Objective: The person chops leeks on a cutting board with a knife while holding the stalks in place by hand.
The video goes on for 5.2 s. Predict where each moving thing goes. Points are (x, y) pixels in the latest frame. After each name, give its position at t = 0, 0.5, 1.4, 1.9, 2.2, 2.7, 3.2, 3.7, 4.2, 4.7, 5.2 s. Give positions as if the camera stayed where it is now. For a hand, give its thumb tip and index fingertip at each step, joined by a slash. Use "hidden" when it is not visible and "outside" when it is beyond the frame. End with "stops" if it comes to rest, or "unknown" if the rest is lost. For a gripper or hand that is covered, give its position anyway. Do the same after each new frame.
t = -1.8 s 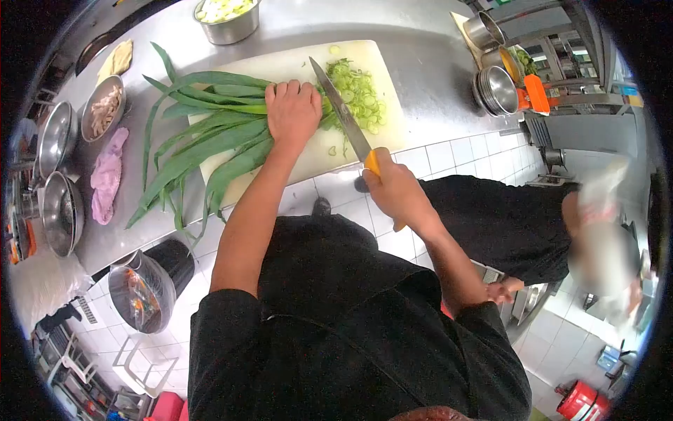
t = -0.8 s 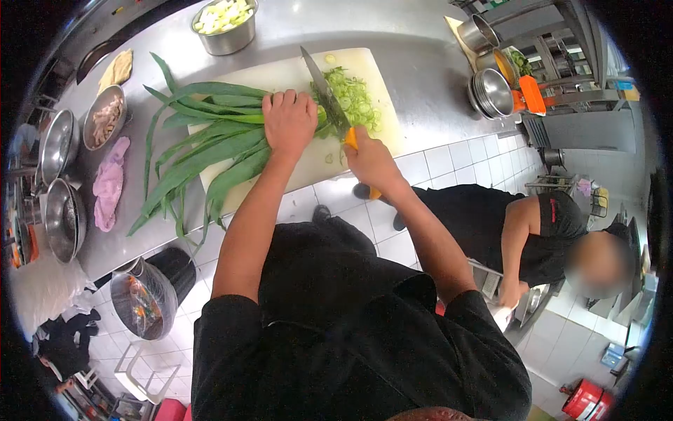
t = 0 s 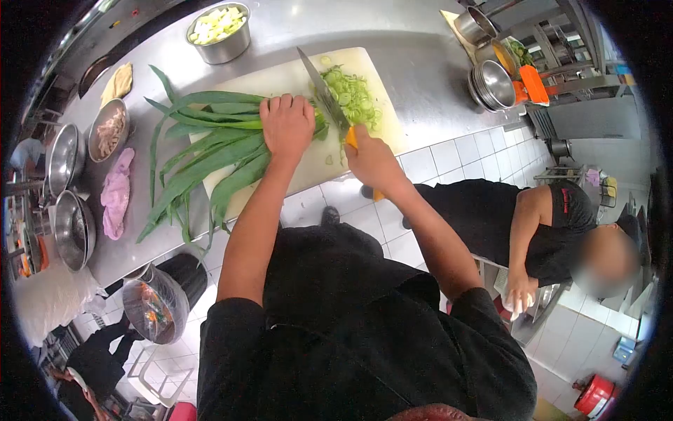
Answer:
chef's knife with orange handle: (339, 118) (341, 139) (333, 121) (344, 148) (345, 152) (327, 116) (347, 147) (346, 155) (343, 158) (335, 113) (323, 109)
left hand: (306, 102)/(299, 104) (306, 102)/(300, 106) (305, 103)/(299, 106) (304, 103)/(298, 106) (305, 103)/(299, 107) (304, 102)/(298, 105) (304, 103)/(299, 106) (304, 102)/(300, 107) (304, 103)/(298, 107) (305, 104)/(298, 106) (295, 91)/(286, 97)
right hand: (348, 146)/(358, 138) (352, 169)/(362, 163) (342, 150)/(353, 139) (357, 180)/(366, 169) (362, 185)/(371, 179) (336, 140)/(345, 132) (360, 178)/(369, 172) (360, 188)/(369, 180) (362, 197)/(367, 187) (339, 144)/(349, 131) (319, 149)/(339, 134)

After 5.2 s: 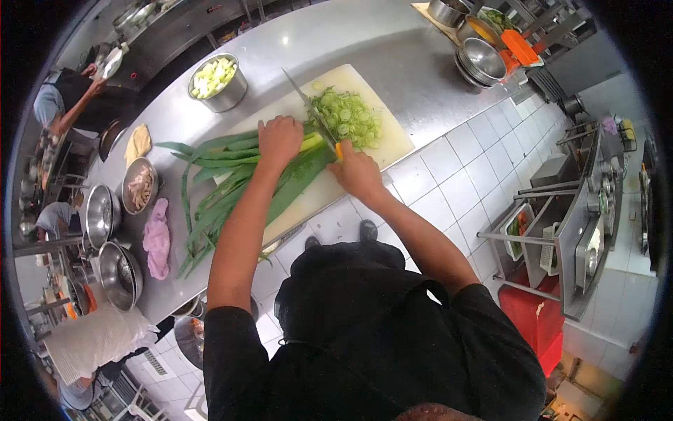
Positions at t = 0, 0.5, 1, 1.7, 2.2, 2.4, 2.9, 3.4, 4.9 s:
chef's knife with orange handle: (325, 131) (323, 135) (324, 132) (338, 155) (336, 152) (330, 149) (342, 150) (342, 154) (327, 146)
left hand: (296, 121)/(291, 128) (300, 136)/(296, 143) (300, 136)/(296, 142) stops
right hand: (330, 168)/(345, 150) (326, 167)/(342, 150) (329, 163)/(344, 148) (355, 187)/(348, 153) (350, 173)/(343, 139) (348, 184)/(341, 152) (354, 162)/(343, 133) (357, 165)/(348, 138) (341, 175)/(336, 145)

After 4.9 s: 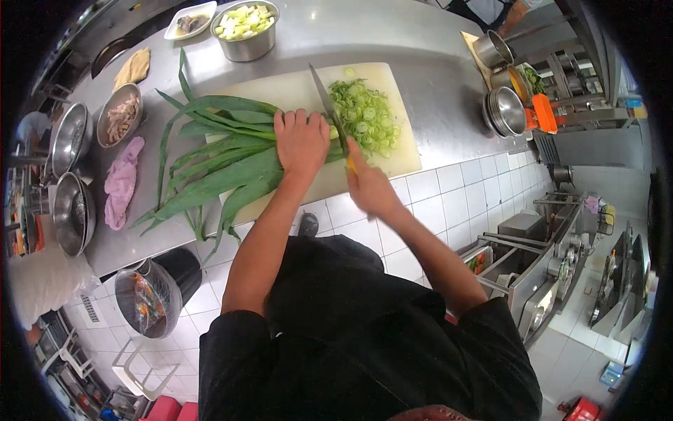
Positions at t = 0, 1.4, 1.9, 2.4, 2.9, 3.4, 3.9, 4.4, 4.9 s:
chef's knife with orange handle: (343, 139) (359, 157) (337, 128) (360, 165) (336, 138) (362, 160) (337, 140) (361, 163) (334, 143)
right hand: (348, 174)/(352, 141) (374, 178)/(368, 142) (345, 155)/(348, 121) (376, 190)/(372, 151) (344, 174)/(348, 139) (376, 182)/(370, 144) (345, 177)/(348, 139) (377, 187)/(369, 149) (344, 176)/(347, 139)

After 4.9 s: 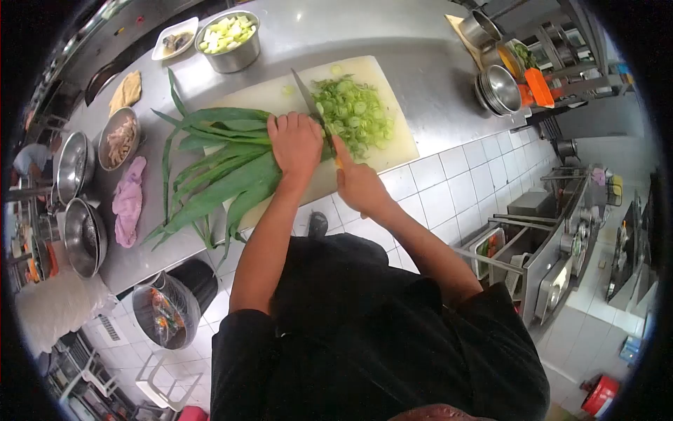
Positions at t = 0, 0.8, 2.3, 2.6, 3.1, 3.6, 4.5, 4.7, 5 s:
chef's knife with orange handle: (328, 141) (348, 158) (347, 157) (331, 154) (345, 162) (331, 140) (330, 129) (332, 127) (337, 145)
right hand: (342, 172)/(340, 135) (363, 178)/(356, 140) (360, 175)/(352, 139) (346, 187)/(341, 149) (362, 181)/(353, 142) (347, 161)/(340, 125) (348, 156)/(340, 118) (349, 154)/(343, 117) (348, 166)/(343, 129)

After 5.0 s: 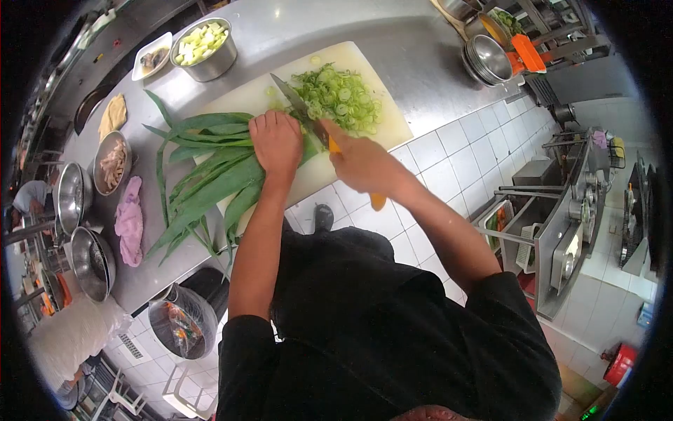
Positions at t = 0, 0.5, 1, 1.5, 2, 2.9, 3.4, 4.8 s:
chef's knife with orange handle: (323, 136) (305, 105) (304, 113) (322, 129) (331, 161) (330, 148) (340, 159) (336, 166)
right hand: (337, 155)/(328, 118) (318, 126)/(310, 91) (315, 136)/(312, 100) (337, 150)/(329, 111) (350, 196)/(345, 153) (346, 165)/(334, 132) (360, 183)/(351, 144) (355, 190)/(345, 148)

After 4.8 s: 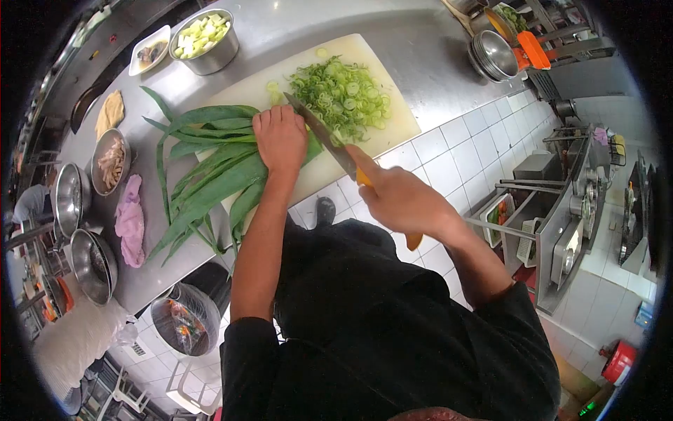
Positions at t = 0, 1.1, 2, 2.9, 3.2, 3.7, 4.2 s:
chef's knife with orange handle: (348, 164) (320, 122) (329, 155) (318, 139) (321, 137) (328, 161) (317, 139)
right hand: (368, 189)/(357, 145) (341, 145)/(330, 109) (352, 188)/(346, 144) (343, 190)/(333, 149) (340, 167)/(331, 127) (353, 195)/(342, 150) (336, 182)/(329, 143)

